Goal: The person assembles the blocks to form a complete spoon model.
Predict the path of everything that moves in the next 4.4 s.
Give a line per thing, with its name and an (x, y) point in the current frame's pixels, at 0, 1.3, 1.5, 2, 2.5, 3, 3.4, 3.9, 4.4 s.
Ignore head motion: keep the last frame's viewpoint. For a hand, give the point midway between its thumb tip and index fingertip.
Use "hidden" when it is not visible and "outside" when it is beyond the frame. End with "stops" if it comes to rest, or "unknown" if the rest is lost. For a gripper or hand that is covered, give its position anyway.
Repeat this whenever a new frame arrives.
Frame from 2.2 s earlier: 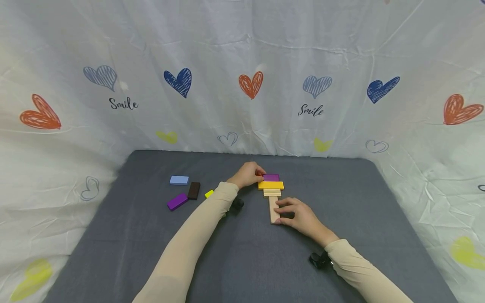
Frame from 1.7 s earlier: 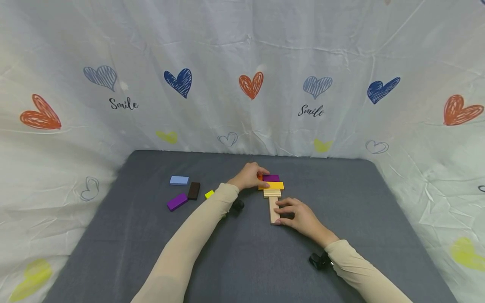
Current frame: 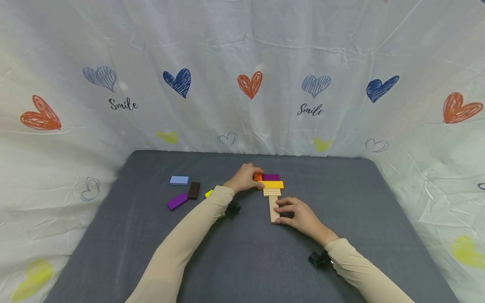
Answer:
bright purple block: (177, 201) (177, 201) (177, 201) (177, 201) (177, 201) (177, 201) (177, 201) (177, 201) (187, 188)
left hand: (263, 180) (267, 183) (266, 182) (267, 182) (245, 174) (193, 181) (173, 202) (170, 205) (180, 192)

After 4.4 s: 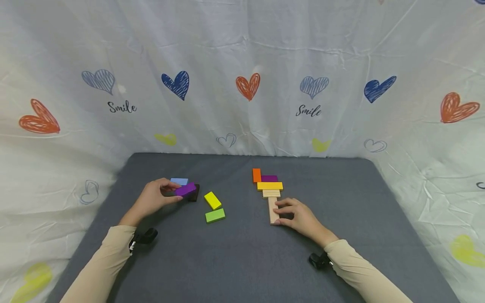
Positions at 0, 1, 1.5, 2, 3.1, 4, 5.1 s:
bright purple block: (186, 190) (261, 166) (269, 169) stops
left hand: (180, 194) (256, 167) (264, 169) (264, 169) (264, 171) (255, 162) (191, 192)

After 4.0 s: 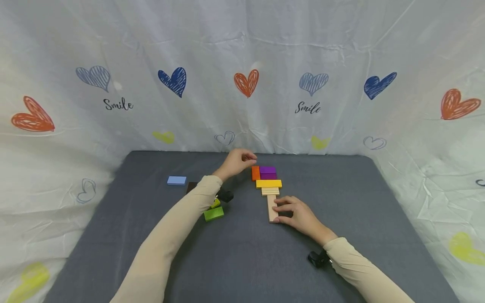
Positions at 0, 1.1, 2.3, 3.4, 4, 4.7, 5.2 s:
dark brown block: (191, 187) (191, 191) (203, 184) (278, 171) stops
left hand: (254, 160) (190, 190) (201, 184) (277, 170) (279, 169) (279, 171) (281, 174)

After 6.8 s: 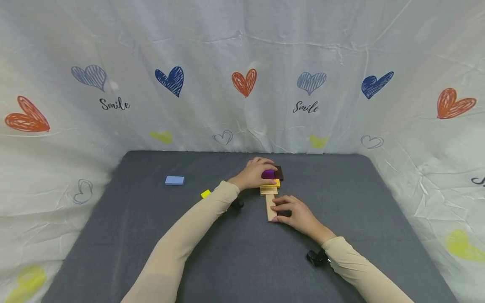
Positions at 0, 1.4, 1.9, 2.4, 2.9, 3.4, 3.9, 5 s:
short bright yellow block: (205, 194) (209, 198) (209, 198) (219, 197) (268, 237) (275, 235) stops
left hand: (275, 176) (208, 199) (206, 199) (217, 200) (266, 237) (273, 237) stops

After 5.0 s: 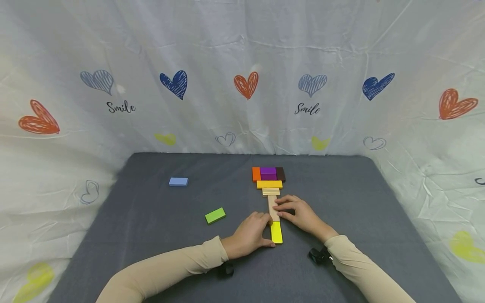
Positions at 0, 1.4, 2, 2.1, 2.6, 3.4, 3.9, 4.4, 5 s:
lime green block: (215, 215) (215, 215) (215, 215) (216, 215) (226, 219) (278, 261) (279, 258) stops
left hand: (273, 236) (223, 213) (214, 215) (214, 215) (224, 221) (275, 264) (276, 263) (278, 261) (283, 260)

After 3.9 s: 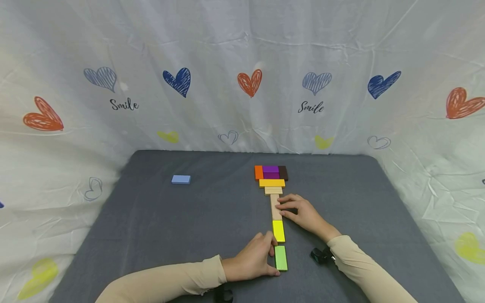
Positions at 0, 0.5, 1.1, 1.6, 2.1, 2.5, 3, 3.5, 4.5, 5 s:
light blue block: (181, 179) (181, 179) (181, 179) (181, 179) (181, 179) (181, 179) (181, 179) (182, 178) (245, 159) (265, 158)
left hand: (278, 262) (280, 260) (285, 259) (282, 251) (223, 193) (180, 176) (173, 179) (175, 180) (238, 160) (258, 158)

